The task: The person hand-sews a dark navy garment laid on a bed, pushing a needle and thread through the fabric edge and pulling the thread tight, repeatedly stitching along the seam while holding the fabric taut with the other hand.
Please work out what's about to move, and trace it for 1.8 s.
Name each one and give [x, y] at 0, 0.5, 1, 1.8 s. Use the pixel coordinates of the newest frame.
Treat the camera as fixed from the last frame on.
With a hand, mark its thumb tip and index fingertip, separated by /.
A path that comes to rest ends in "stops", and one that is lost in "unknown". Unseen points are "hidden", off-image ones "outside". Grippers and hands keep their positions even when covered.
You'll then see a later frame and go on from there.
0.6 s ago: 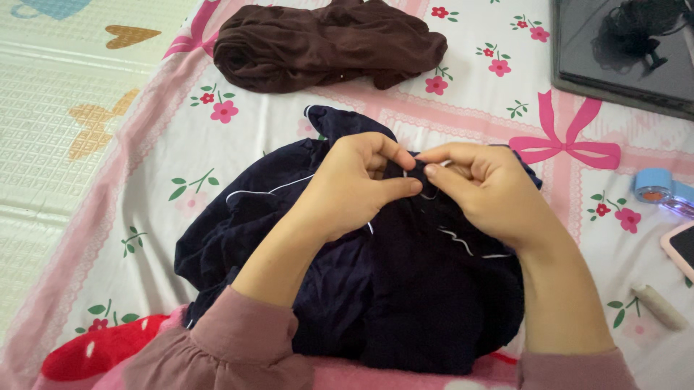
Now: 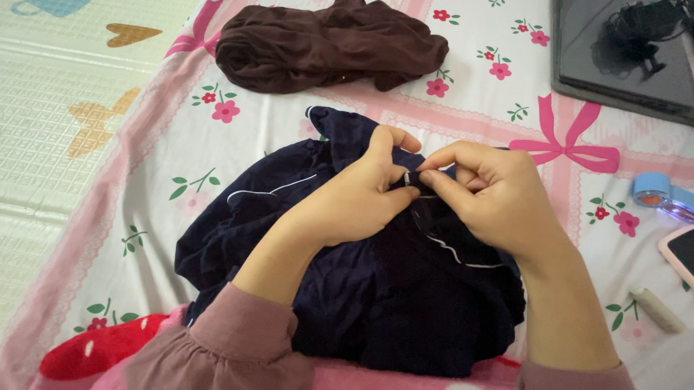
sewing needle with white thread: [414, 175] [418, 185] [441, 179] [473, 169]
left hand: [413, 194]/[413, 151] [400, 177]/[408, 171] [413, 171]/[411, 161] [413, 174]/[409, 150]
right hand: [430, 180]/[429, 173] [428, 211]/[435, 202] [449, 200]/[451, 199] [501, 168]/[460, 152]

